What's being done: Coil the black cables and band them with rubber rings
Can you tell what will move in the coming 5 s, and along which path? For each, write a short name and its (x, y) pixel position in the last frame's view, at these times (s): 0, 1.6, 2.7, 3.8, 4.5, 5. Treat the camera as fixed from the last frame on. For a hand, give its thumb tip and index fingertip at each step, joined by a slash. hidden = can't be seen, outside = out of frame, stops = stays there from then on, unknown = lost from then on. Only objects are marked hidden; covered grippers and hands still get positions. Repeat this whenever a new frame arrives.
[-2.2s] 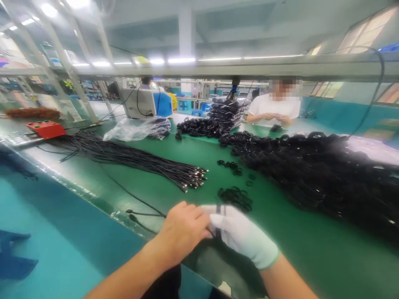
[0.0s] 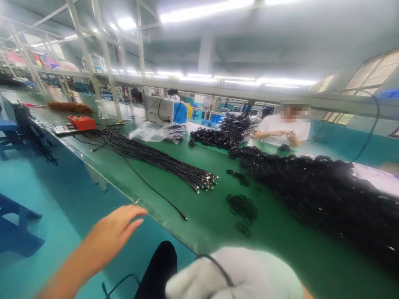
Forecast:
black cable: (215, 264) (230, 237) (223, 246) (226, 242) (222, 260) (235, 234)
left hand: (136, 228)/(143, 221) (216, 251)/(214, 258) (221, 218)/(215, 218) (211, 230)/(207, 247) (214, 238)/(210, 235) (208, 231)/(210, 243)
right hand: outside/(190, 288) (242, 190)/(228, 186) (227, 234)/(209, 235) (235, 224)/(230, 225) (222, 245)/(211, 248) (242, 215)/(230, 205)

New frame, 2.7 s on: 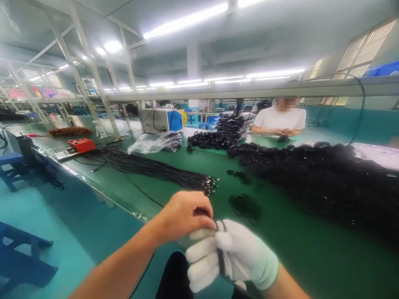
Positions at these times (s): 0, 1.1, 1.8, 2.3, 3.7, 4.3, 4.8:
black cable: (220, 253) (226, 248) (223, 267) (237, 237) (233, 261) (220, 236) (217, 239)
left hand: (217, 223)/(212, 224) (212, 237)/(211, 254) (215, 244)/(211, 242) (211, 237)/(214, 250) (226, 235)/(224, 234) (212, 225)/(215, 226) (212, 235)/(216, 233)
right hand: (221, 240)/(205, 243) (229, 229)/(226, 230) (220, 252)/(211, 256) (239, 217)/(227, 207) (232, 244)/(222, 253) (216, 241)/(207, 250) (213, 255)/(206, 268)

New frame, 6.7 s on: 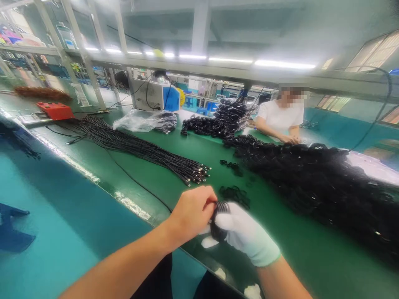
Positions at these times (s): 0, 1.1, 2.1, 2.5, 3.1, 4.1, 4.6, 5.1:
black cable: (219, 221) (219, 214) (261, 202) (257, 201) (244, 201) (226, 208) (234, 212) (239, 208)
black rubber ring: hidden hidden hidden (229, 195) (225, 205) (224, 218) (223, 221) hidden
left hand: (210, 203)/(216, 207) (213, 229)/(212, 229) (213, 190)/(213, 191) (227, 200)/(227, 203) (229, 199)/(223, 206) (225, 227)/(233, 203) (213, 212)/(216, 222) (225, 193)/(231, 182)
right hand: (216, 219)/(203, 214) (215, 209)/(208, 212) (255, 195)/(245, 191) (250, 193)/(246, 189) (242, 200)/(233, 195) (219, 224)/(215, 194) (224, 227)/(221, 205) (235, 217)/(222, 195)

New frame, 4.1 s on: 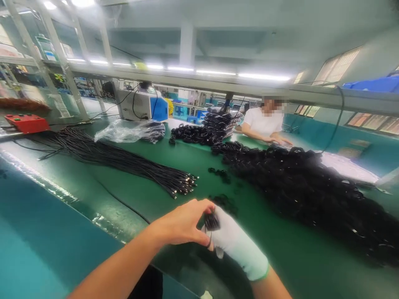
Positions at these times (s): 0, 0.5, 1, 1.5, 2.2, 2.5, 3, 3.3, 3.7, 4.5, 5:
black cable: (212, 222) (218, 226) (223, 222) (210, 220) (211, 218) (209, 216) (210, 216) (208, 217) (204, 220) (202, 223) (200, 222)
left hand: (209, 245)/(218, 216) (199, 228)/(201, 239) (208, 206)/(215, 194) (201, 203)/(213, 199) (201, 202)/(211, 202) (198, 201)/(208, 201) (203, 211)/(214, 197) (204, 201)/(205, 204) (205, 220)/(199, 223) (193, 211)/(204, 210) (192, 211)/(204, 210)
right hand: (204, 240)/(201, 207) (208, 245)/(205, 219) (217, 233)/(206, 208) (215, 209)/(203, 213) (216, 204)/(204, 208) (219, 201)/(199, 209) (217, 203)/(199, 211) (205, 221)/(202, 202) (203, 227)/(197, 212) (201, 229)/(193, 215) (198, 233)/(193, 213)

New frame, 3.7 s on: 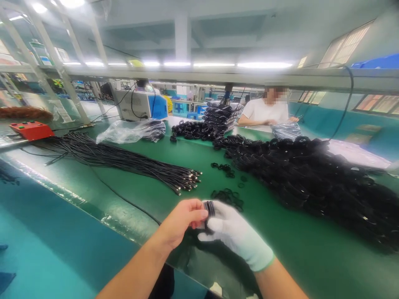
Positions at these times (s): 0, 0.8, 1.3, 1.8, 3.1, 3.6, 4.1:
black cable: (209, 214) (207, 218) (205, 216) (209, 220) (359, 179) hidden hidden
black cable: (122, 197) (122, 197) (122, 197) (122, 197) (122, 197) (122, 197) (113, 212)
left hand: (210, 215)/(204, 218) (197, 206)/(208, 205) (196, 207)/(208, 205) (201, 218)/(212, 202) unknown
right hand: (208, 222)/(201, 207) (206, 224)/(198, 210) (204, 228)/(197, 209) (215, 212)/(196, 219) (360, 172)/(363, 170) unknown

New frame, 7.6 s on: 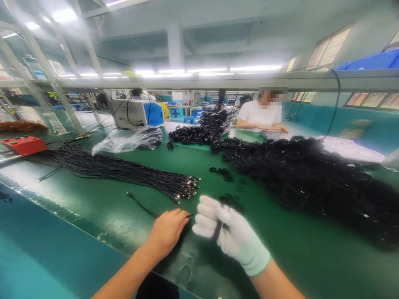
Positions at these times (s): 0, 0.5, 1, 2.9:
black cable: (217, 230) (201, 266) (206, 246) outside
left hand: (187, 221)/(191, 227) (195, 242)/(193, 240) unknown
right hand: (219, 210)/(208, 203) (200, 249)/(192, 249) (209, 222)/(200, 215) outside

